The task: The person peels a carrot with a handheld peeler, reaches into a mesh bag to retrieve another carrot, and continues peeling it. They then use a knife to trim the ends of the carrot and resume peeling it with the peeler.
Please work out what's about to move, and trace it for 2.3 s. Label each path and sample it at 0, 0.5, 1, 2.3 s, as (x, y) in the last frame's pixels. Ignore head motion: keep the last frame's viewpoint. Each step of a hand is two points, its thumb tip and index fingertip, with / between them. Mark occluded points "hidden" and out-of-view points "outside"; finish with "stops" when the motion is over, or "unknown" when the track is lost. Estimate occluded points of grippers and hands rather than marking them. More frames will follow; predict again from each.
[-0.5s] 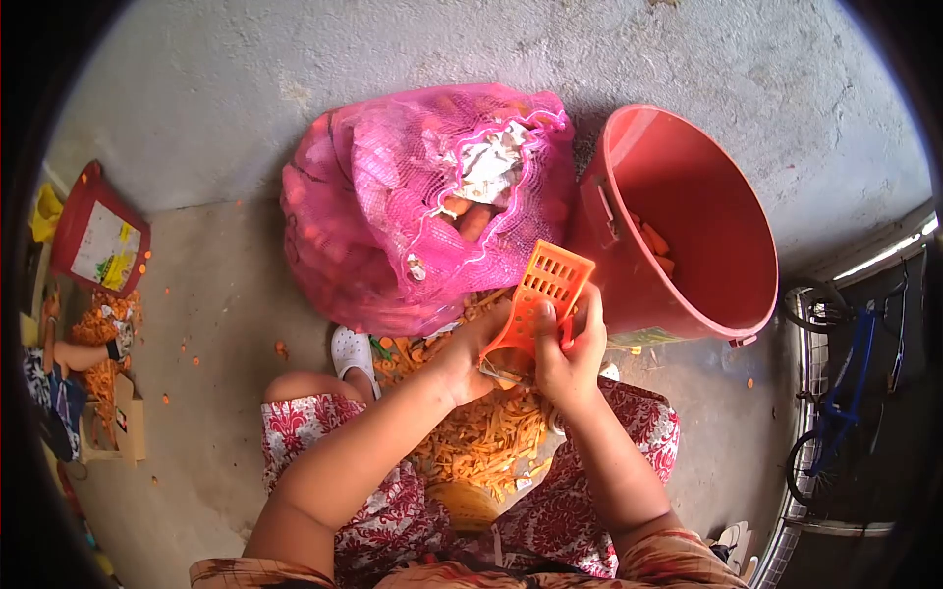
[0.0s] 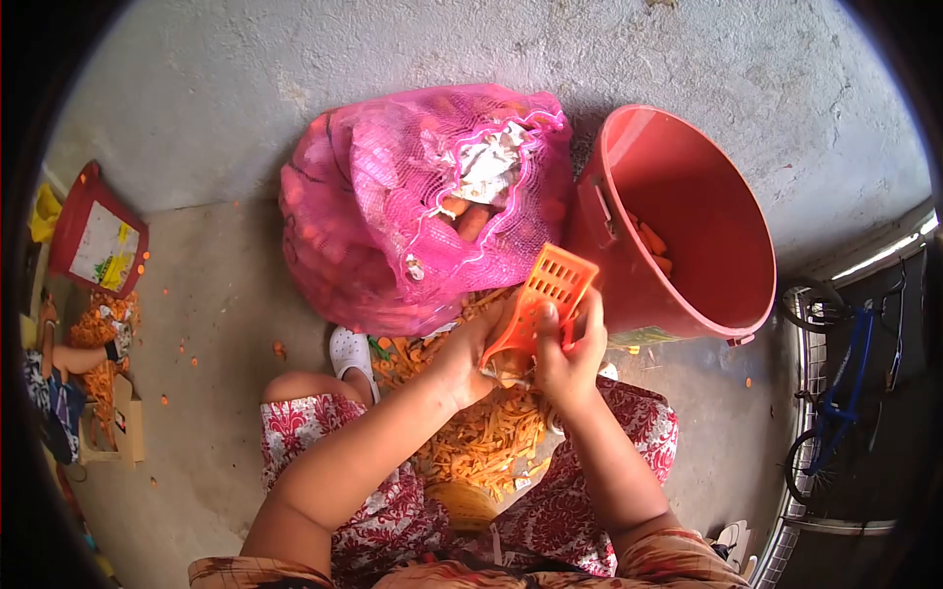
carrot: (510, 362) (508, 356) (507, 349) (498, 321)
orange plastic peeler with grater: (544, 303) (555, 286) (607, 270) (599, 265)
red-handled knife: (569, 328) (588, 310) (636, 307) (615, 269)
left hand: (504, 301)/(536, 308) (495, 297)/(533, 317) (494, 303)/(533, 326) (475, 284)/(510, 300)
right hand: (552, 299)/(567, 279) (560, 283)/(572, 266) (611, 277)/(622, 261) (609, 241)/(604, 237)

